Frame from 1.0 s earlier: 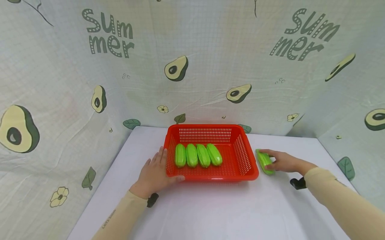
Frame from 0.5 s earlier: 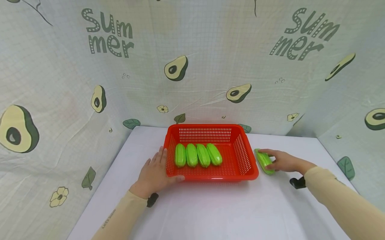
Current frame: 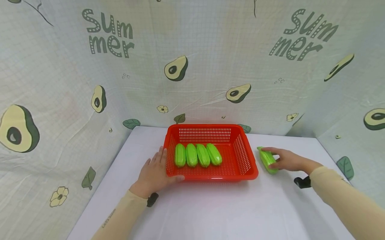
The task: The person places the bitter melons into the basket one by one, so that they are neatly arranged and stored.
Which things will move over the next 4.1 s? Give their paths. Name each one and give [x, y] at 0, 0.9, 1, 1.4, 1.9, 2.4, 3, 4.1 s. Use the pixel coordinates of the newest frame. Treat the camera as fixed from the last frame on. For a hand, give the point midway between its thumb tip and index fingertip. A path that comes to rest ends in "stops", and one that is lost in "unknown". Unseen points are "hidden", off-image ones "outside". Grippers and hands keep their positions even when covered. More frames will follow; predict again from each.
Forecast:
green bitter melon: [268, 161] [258, 135] [252, 135] [234, 140] [227, 147] [224, 152] stops
right hand: [267, 160] [259, 136] [252, 136] [233, 141] [224, 149] [222, 153] stops

